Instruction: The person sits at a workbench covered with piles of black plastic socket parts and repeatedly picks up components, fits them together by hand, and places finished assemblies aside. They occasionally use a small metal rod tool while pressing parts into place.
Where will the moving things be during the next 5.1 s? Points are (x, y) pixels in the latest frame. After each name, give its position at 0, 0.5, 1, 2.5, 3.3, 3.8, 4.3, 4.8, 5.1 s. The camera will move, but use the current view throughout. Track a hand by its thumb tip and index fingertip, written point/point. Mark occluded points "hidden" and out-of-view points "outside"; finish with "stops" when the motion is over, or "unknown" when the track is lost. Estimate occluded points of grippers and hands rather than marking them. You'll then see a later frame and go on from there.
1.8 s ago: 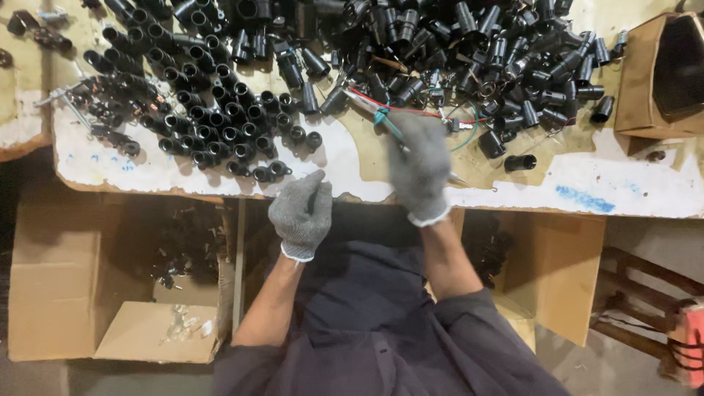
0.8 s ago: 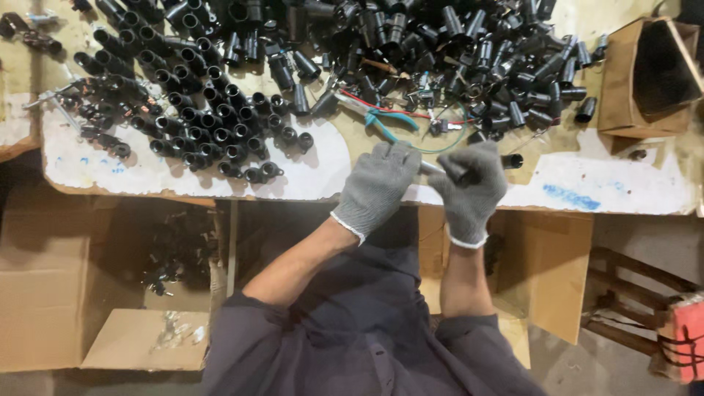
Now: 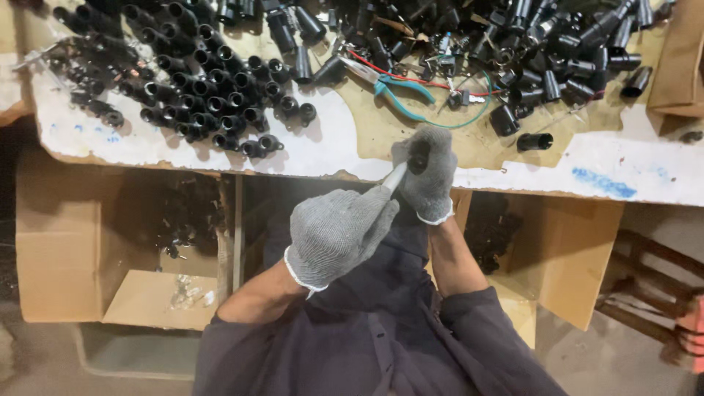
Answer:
silver metal rod tool: (392, 181) (395, 173) (395, 174) (384, 183) hidden hidden (367, 181) (390, 180) (400, 185)
black cylindrical socket: (418, 161) (419, 156) (417, 158) (420, 162) (409, 176) (406, 174) (430, 164) (431, 170) (432, 174)
left hand: (395, 202)/(389, 185) (401, 204)/(393, 186) (398, 205)/(385, 191) (392, 193)/(400, 168) (392, 178)/(370, 197) (394, 182)/(380, 198) (379, 205)/(377, 180) (403, 206)/(395, 192) (410, 226)/(404, 196)
right hand: (397, 145)/(418, 139) (400, 145)/(419, 136) (400, 146)/(418, 138) (403, 147)/(417, 138) (398, 163)/(406, 149) (397, 162)/(398, 147) (405, 141)/(437, 130) (406, 146)/(440, 138) (410, 148)/(426, 152)

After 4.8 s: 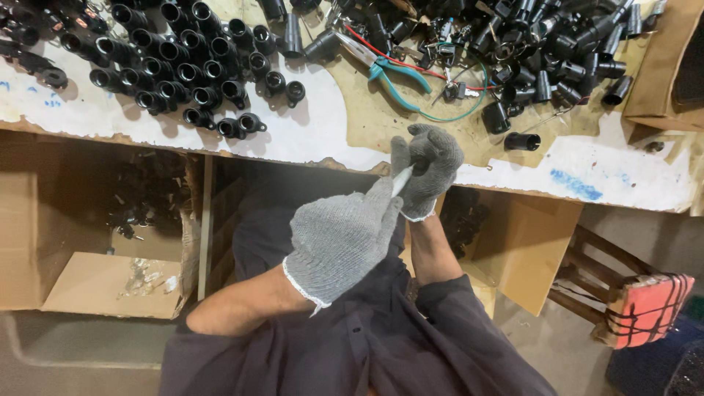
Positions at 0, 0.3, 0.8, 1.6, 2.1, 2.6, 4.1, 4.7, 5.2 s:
silver metal rod tool: (399, 183) (408, 189) hidden hidden (377, 99) (378, 90) (382, 94) (383, 137) (361, 90)
black cylindrical socket: (419, 165) (420, 170) (420, 176) (403, 143) (480, 149) hidden hidden hidden hidden
black socket barrel: hidden hidden hidden hidden hidden hidden (457, 125) (466, 145) (463, 154)
left hand: (396, 204)/(387, 188) (400, 224)/(396, 193) (392, 204)/(384, 199) (402, 173)/(393, 156) (365, 118)/(362, 96) (369, 119)/(361, 94) (359, 120)/(369, 97) (381, 146)/(387, 127) (362, 129)/(369, 115)
right hand: (394, 138)/(431, 134) (399, 141)/(417, 147) (397, 155)/(410, 155) (388, 128)/(399, 120) (464, 128)/(488, 118) (306, 222)/(302, 199) (438, 134)/(465, 133) (436, 152)/(463, 146) (429, 154)/(459, 154)

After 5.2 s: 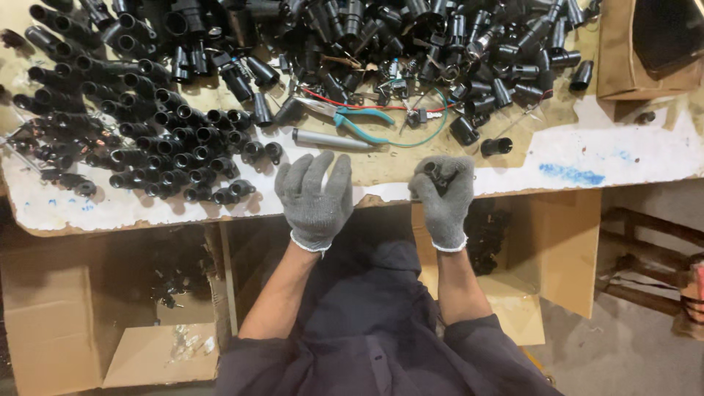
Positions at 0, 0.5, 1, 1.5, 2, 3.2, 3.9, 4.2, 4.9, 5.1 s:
red and green wire bundle: (380, 108) (380, 108) (380, 108) (380, 108) (380, 108) (380, 108) (377, 85) (372, 89) stops
black socket barrel: (436, 175) (413, 165) (413, 156) stops
black switch with silver key: (421, 117) (421, 117) (421, 117) (421, 117) (421, 117) (388, 87) (431, 70) (425, 149) (392, 223) (415, 248)
left hand: (344, 171)/(345, 159) (349, 170)/(345, 156) (347, 169)/(343, 153) (345, 170)/(341, 153) (342, 174)/(343, 152) (345, 173)/(342, 151) (344, 171)/(343, 151) (369, 172)/(350, 138) (301, 198)/(302, 196) (311, 222)/(327, 208)
right hand: (417, 179)/(444, 173) (399, 163)/(412, 146) (398, 105)/(407, 76) (473, 77)/(477, 73) (413, 114)/(430, 96) (379, 93)/(390, 78) (423, 62)/(425, 61) (438, 134)/(425, 119) (377, 205)/(374, 197) (402, 211)/(390, 216)

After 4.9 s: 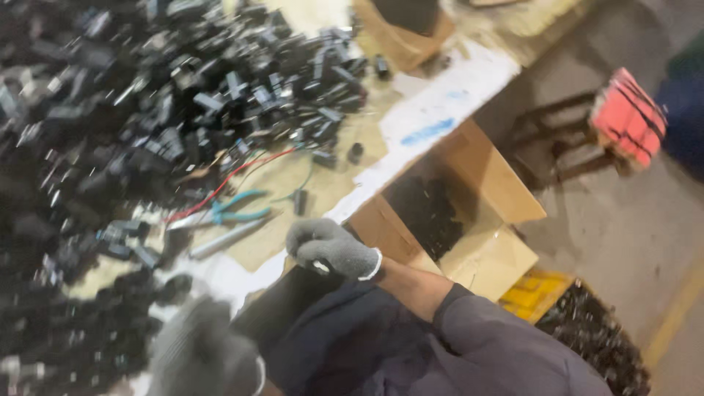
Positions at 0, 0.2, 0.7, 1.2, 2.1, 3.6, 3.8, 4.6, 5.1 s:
red and green wire bundle: (236, 176) (236, 176) (236, 176) (230, 171) (283, 125) hidden hidden (339, 9) (339, 9)
black switch with silver key: (319, 262) (346, 270) (326, 286) (327, 256) (328, 202) (323, 201) (325, 201) (333, 201) hidden
left hand: (218, 301)/(219, 297) (248, 311)/(254, 290) (195, 250)/(197, 230) (192, 212)/(177, 191) (243, 155)/(242, 146) unknown
right hand: (301, 255)/(294, 251) (319, 247)/(313, 257) (305, 265)/(300, 275) (303, 197)/(307, 204) (303, 198)/(307, 201) (301, 196)/(303, 200) (301, 195)/(305, 198) (325, 172)/(323, 195) outside

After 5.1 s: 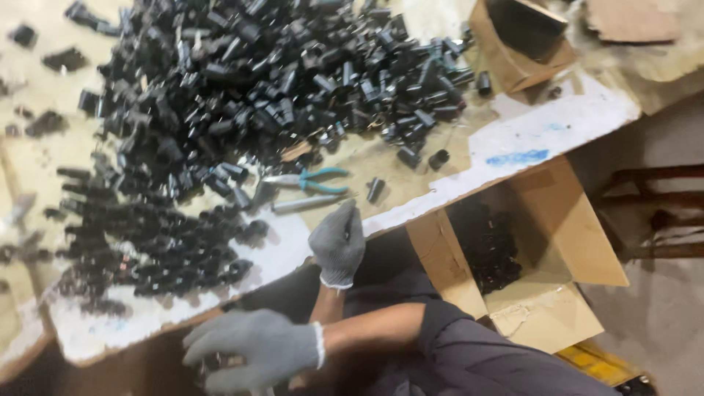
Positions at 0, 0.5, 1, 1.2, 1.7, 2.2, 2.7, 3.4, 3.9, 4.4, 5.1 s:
black cylindrical socket: hidden hidden hidden hidden (409, 112) (393, 217) (380, 218) (381, 195) (379, 202) (375, 202) (349, 229)
left hand: (355, 210)/(352, 202) (356, 210)/(352, 201) (356, 210)/(352, 199) (359, 210)/(355, 199) (357, 210)/(352, 198) (351, 210)/(346, 200) (339, 228)/(333, 218) (318, 241)/(311, 233) (173, 290)/(164, 285) (106, 298)/(88, 307) (341, 241)/(338, 219)
right hand: (212, 380)/(197, 359) (352, 134)/(358, 115) (369, 95)/(374, 88) (358, 113)/(365, 100) (376, 116)/(387, 106) (359, 196)/(366, 197) (351, 205)/(365, 209) (357, 194)/(363, 191) (354, 199)/(361, 197) (354, 201)/(359, 200) (340, 232)/(334, 215)

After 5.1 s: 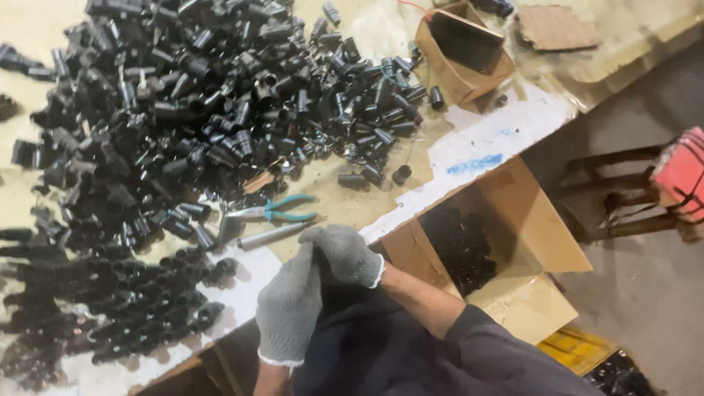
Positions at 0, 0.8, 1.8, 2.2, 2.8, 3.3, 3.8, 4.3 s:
black cylindrical socket: (320, 253) (316, 261) (432, 234) hidden hidden hidden hidden hidden
black cylindrical socket: hidden hidden hidden hidden (339, 170) (345, 204) stops
left hand: (313, 266)/(307, 245) (310, 263)/(309, 251) (311, 258)/(304, 251) (310, 253)/(303, 249) (309, 252)/(301, 247) (305, 251)/(296, 245) (294, 230)/(291, 213) (283, 242)/(277, 229)
right hand: (312, 256)/(303, 241) (312, 259)/(294, 230) (424, 237)/(431, 224) (291, 170)/(289, 140) (337, 178)/(326, 161) (321, 205)/(333, 201) (329, 190)/(334, 180) (328, 197)/(335, 186)

